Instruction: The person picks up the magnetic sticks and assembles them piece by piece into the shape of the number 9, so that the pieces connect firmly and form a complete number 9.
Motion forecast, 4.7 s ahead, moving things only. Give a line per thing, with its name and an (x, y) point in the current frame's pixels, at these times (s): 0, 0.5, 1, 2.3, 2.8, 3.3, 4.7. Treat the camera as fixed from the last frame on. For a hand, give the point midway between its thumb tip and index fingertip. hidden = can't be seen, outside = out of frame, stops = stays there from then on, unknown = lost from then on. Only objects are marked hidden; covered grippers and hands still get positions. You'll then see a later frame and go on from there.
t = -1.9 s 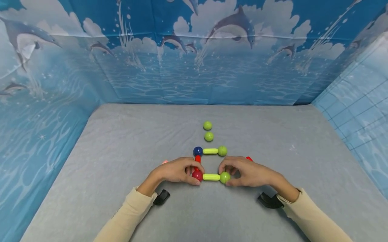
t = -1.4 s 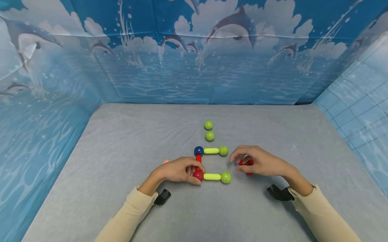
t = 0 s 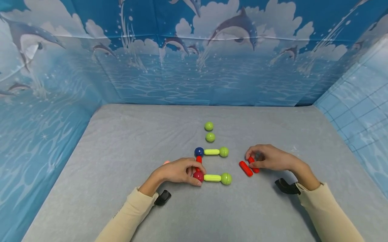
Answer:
red magnetic stick: (253, 165) (249, 155) (234, 160) (226, 166) (226, 168) (224, 168) (225, 164)
left hand: (209, 180) (209, 181) (209, 181) (209, 181) (209, 181) (209, 181) (212, 171)
right hand: (254, 164) (252, 154) (238, 157) (230, 155) (228, 156) (228, 157) (244, 171)

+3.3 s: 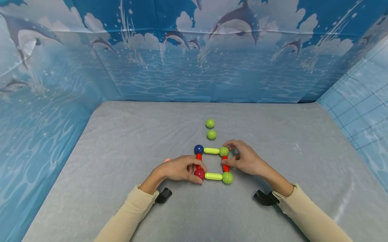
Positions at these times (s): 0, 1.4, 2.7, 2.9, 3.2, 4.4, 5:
red magnetic stick: hidden (242, 167) (232, 190) stops
left hand: (210, 178) (213, 168) (213, 168) (213, 169) stops
right hand: (229, 154) (245, 168) (235, 176) (235, 175) (235, 175) (219, 136) (218, 137)

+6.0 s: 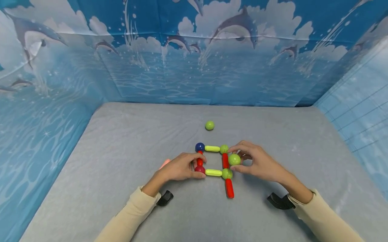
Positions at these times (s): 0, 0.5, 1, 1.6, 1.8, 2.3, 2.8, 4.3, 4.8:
green magnetic ball: (234, 160) (235, 190) (231, 200) (231, 199) stops
pink magnetic stick: (165, 163) (165, 163) (165, 163) (163, 163) (163, 163) (161, 164) (195, 192) (217, 200) (217, 197)
left hand: (212, 171) (211, 167) (211, 166) (203, 162) (191, 164) (172, 166) (204, 194) (226, 203) (226, 199)
right hand: (236, 162) (237, 194) (234, 207) (233, 206) (233, 206) (233, 205) (232, 206) (230, 204) (228, 202)

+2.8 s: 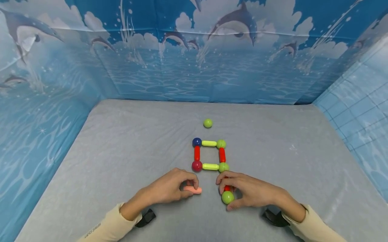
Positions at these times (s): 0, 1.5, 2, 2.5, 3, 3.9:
pink magnetic stick: (193, 190) (215, 199) (214, 196) stops
green magnetic ball: (208, 123) (208, 123) (208, 123) (208, 123) (209, 123) (196, 170)
left hand: (201, 193) (224, 202) (224, 197) (217, 137) (218, 122) (208, 168)

